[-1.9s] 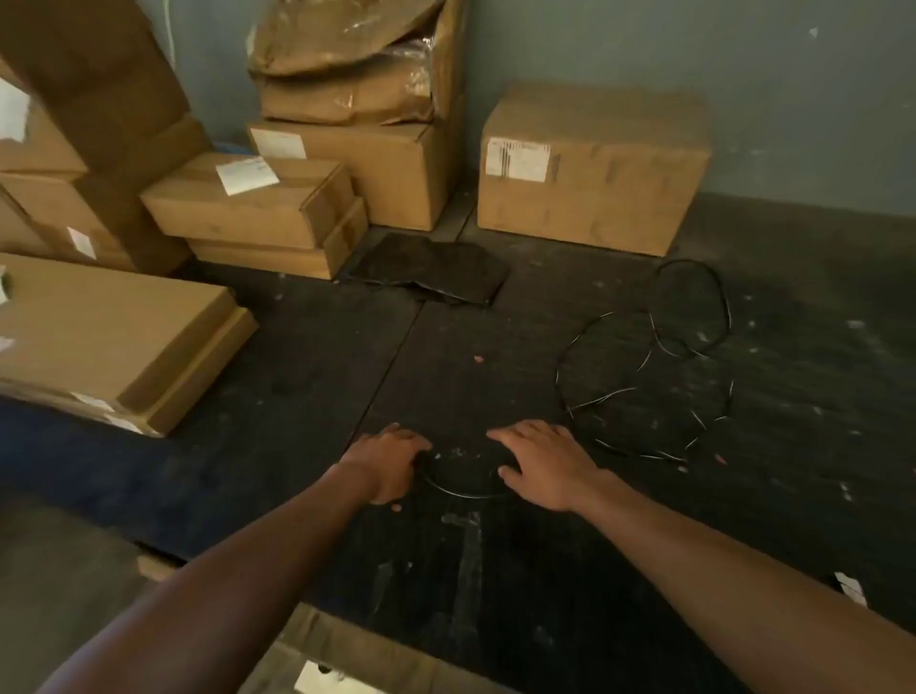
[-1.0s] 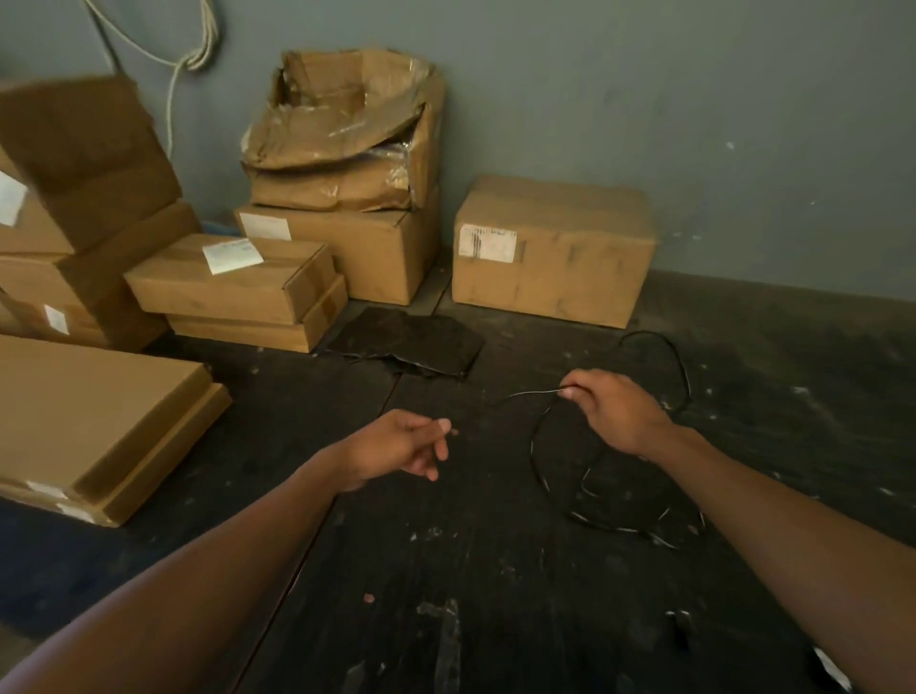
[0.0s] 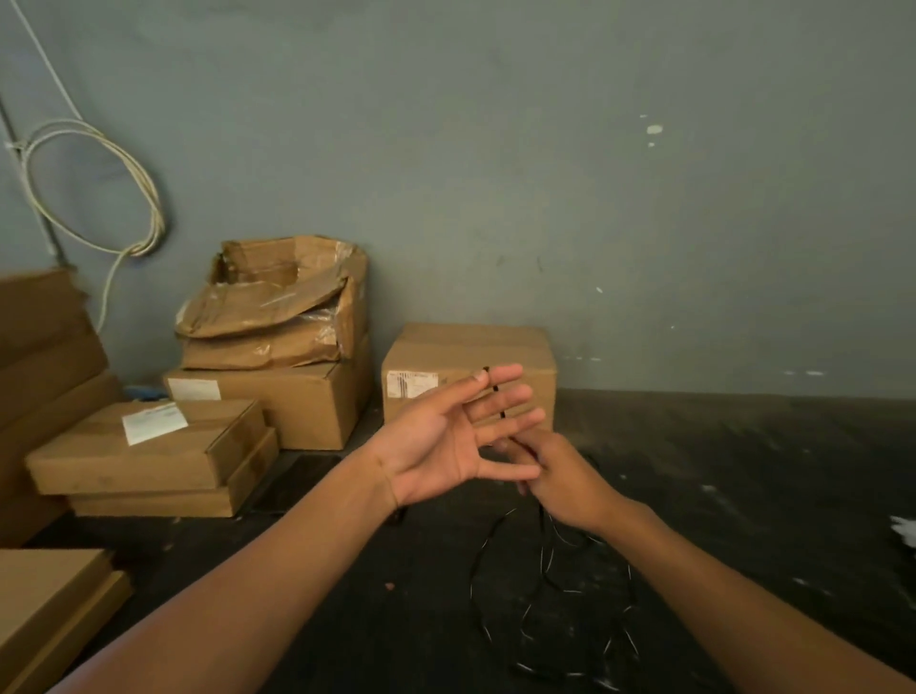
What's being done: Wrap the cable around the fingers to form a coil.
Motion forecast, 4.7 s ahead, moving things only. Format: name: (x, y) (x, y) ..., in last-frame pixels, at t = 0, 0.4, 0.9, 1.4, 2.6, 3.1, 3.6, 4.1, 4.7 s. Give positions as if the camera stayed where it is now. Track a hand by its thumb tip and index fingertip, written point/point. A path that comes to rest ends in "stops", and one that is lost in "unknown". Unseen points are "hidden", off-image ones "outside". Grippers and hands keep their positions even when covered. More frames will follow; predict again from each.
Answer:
black cable: (547, 558) (526, 562) (547, 557) (595, 519) (532, 568) (481, 563) (563, 521) (559, 513) (451, 448)
left hand: (494, 381)/(528, 375) (437, 305)/(462, 300) (429, 325)/(447, 321) (481, 421)/(511, 432) (455, 315)/(496, 303) (398, 320)/(417, 305) (479, 418)/(512, 414) (499, 431)/(547, 428) (434, 294)/(466, 273)
right hand: (506, 450)/(482, 452) (471, 475)/(449, 467) (468, 464)/(461, 480) (536, 343)/(540, 352) (464, 454)/(446, 459) (422, 495)/(415, 514) (498, 379)/(512, 388) (508, 360)/(510, 363) (447, 479)/(425, 463)

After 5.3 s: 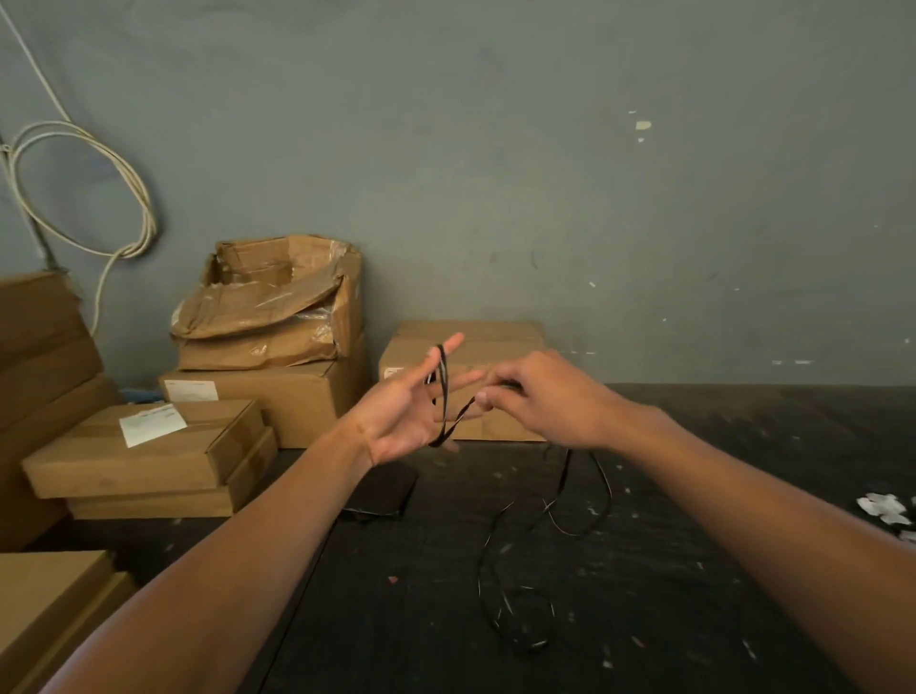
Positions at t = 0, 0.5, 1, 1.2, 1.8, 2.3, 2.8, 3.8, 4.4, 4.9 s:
black cable: (458, 418) (500, 438) (491, 394) (473, 356) (421, 370) (472, 428) (498, 431) (408, 369) (464, 457) (473, 431)
left hand: (443, 354)/(469, 342) (504, 422)/(540, 419) (501, 349)/(555, 336) (480, 306)/(523, 290) (415, 321)/(440, 310) (483, 389)/(512, 385) (510, 393)/(567, 386) (396, 326)/(416, 310) (471, 416)/(504, 418) (481, 381)/(544, 382)
right hand: (473, 394)/(466, 405) (523, 335)/(526, 337) (508, 427)/(497, 438) (464, 454)/(454, 476) (457, 435)/(452, 460) (501, 366)/(517, 364) (532, 336)/(531, 345) (431, 501)/(431, 519) (507, 359)/(519, 366) (541, 363)/(532, 379)

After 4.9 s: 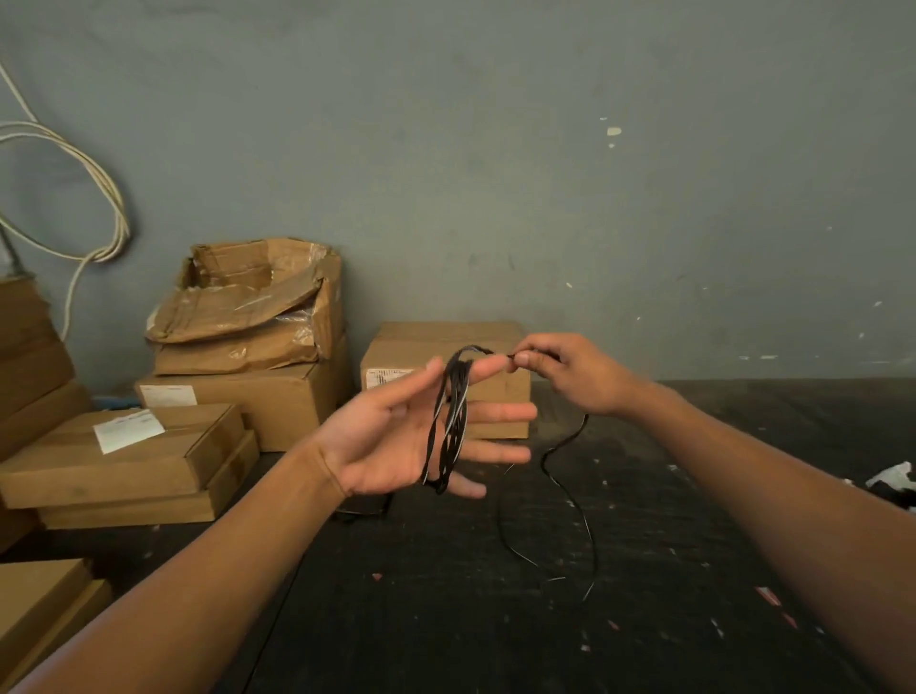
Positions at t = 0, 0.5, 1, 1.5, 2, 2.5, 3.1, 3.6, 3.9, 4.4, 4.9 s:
black cable: (449, 422) (420, 353) (409, 371) (474, 449) (480, 425) (442, 350) (435, 397) (446, 432) (446, 442) (418, 343) (392, 322)
left hand: (454, 372)/(514, 373) (395, 284)/(445, 303) (378, 297)/(435, 332) (484, 400)/(529, 403) (496, 381)/(545, 372) (438, 305)/(468, 294) (435, 360)/(457, 351) (462, 394)/(499, 389) (462, 402)/(512, 397) (427, 296)/(484, 279) (384, 272)/(421, 257)
right hand: (515, 357)/(506, 372) (428, 473)/(409, 484) (426, 445)/(429, 456) (516, 331)/(520, 338) (511, 369)/(502, 382) (439, 463)/(422, 473) (454, 395)/(462, 424) (484, 352)/(497, 361) (498, 330)/(502, 340) (473, 383)/(471, 409) (390, 445)/(384, 471)

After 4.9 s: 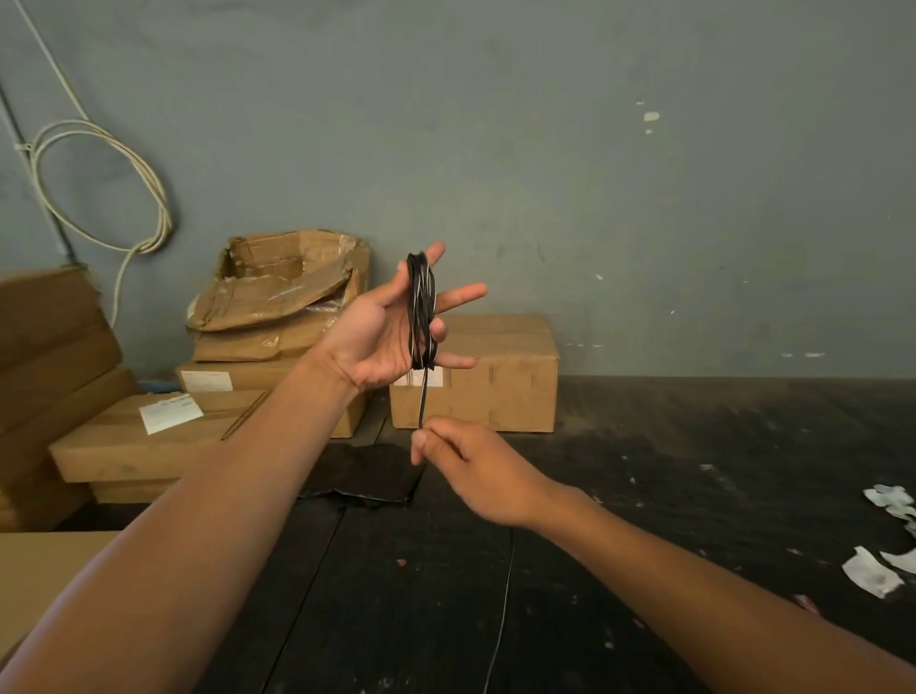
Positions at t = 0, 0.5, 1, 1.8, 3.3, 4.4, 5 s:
black cable: (421, 312) (440, 381) (466, 440) (470, 340) (472, 441) (457, 352) (457, 353)
left hand: (413, 262)/(450, 247) (438, 338)/(466, 325) (483, 400)/(520, 388) (477, 291)/(528, 272) (490, 408)/(534, 399) (434, 309)/(469, 294) (427, 316)/(462, 298)
right hand: (417, 435)/(411, 460) (468, 378)/(479, 408) (523, 325)/(535, 331) (476, 433)/(468, 455) (544, 326)/(540, 342) (478, 411)/(474, 406) (499, 400)/(488, 392)

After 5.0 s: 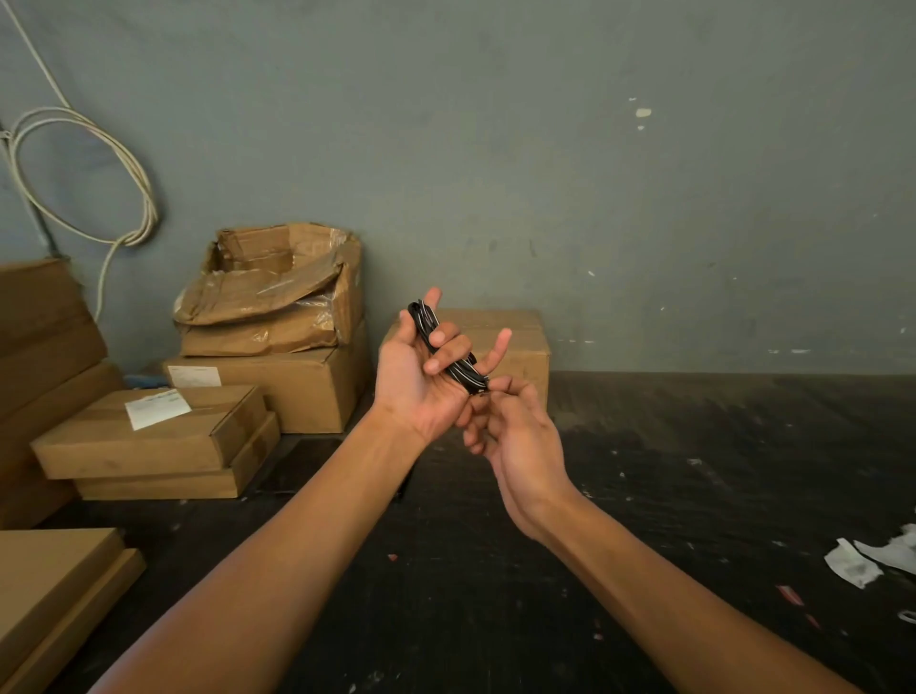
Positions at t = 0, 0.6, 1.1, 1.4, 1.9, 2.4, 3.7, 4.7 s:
black cable: (448, 348) (461, 376) (472, 391) (486, 411) (489, 419) (530, 411) (524, 453) (526, 508)
left hand: (418, 310)/(454, 292) (440, 333)/(485, 327) (442, 349)/(474, 345) (461, 374)/(513, 382) (470, 399)/(509, 406) (510, 400)/(531, 419) (532, 463)/(538, 436) (511, 456)/(518, 453)
right hand: (491, 394)/(480, 387) (487, 420)/(488, 388) (494, 431)/(489, 402) (492, 453)/(486, 442) (491, 454)/(485, 439) (519, 434)/(511, 426) (538, 451)/(532, 458) (528, 465)/(520, 453)

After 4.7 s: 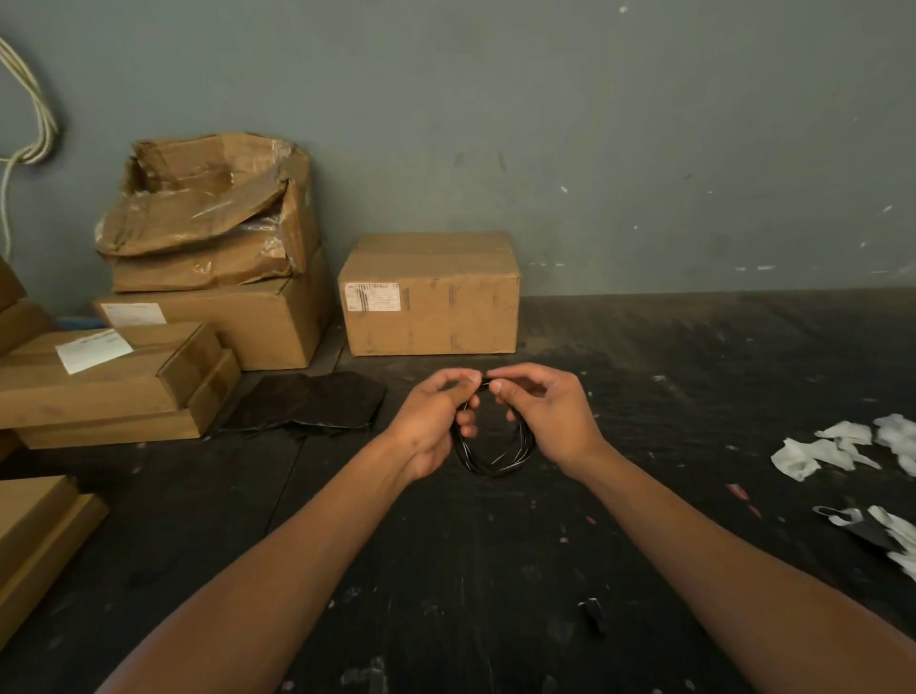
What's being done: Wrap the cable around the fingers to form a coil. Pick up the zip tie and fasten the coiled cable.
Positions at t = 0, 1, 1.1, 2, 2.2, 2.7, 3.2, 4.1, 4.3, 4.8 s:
black cable: (494, 429) (508, 509) (506, 517) (508, 503) (514, 495) (503, 466) (499, 458) (512, 450) (516, 452) (519, 447)
black zip tie strap: (593, 615) (587, 610) (585, 611) (512, 454) (521, 449) (509, 433) (506, 424) (500, 454) (503, 452) (505, 418)
left hand: (477, 378)/(484, 375) (495, 464)/(503, 486) (494, 470)/(502, 494) (502, 443)/(512, 466) (513, 440)/(520, 461) (495, 426)/(501, 443) (489, 418)/(495, 431) (486, 411)/(486, 417) (495, 417)/(496, 425) (500, 422)/(504, 423)
right hand: (495, 386)/(486, 375) (581, 615)/(596, 620) (587, 618)/(593, 619) (520, 467)/(512, 452) (533, 450)/(530, 451) (520, 450)/(523, 434) (523, 427)/(528, 435) (498, 476)/(493, 482) (501, 469)/(495, 475) (510, 449)/(501, 444)

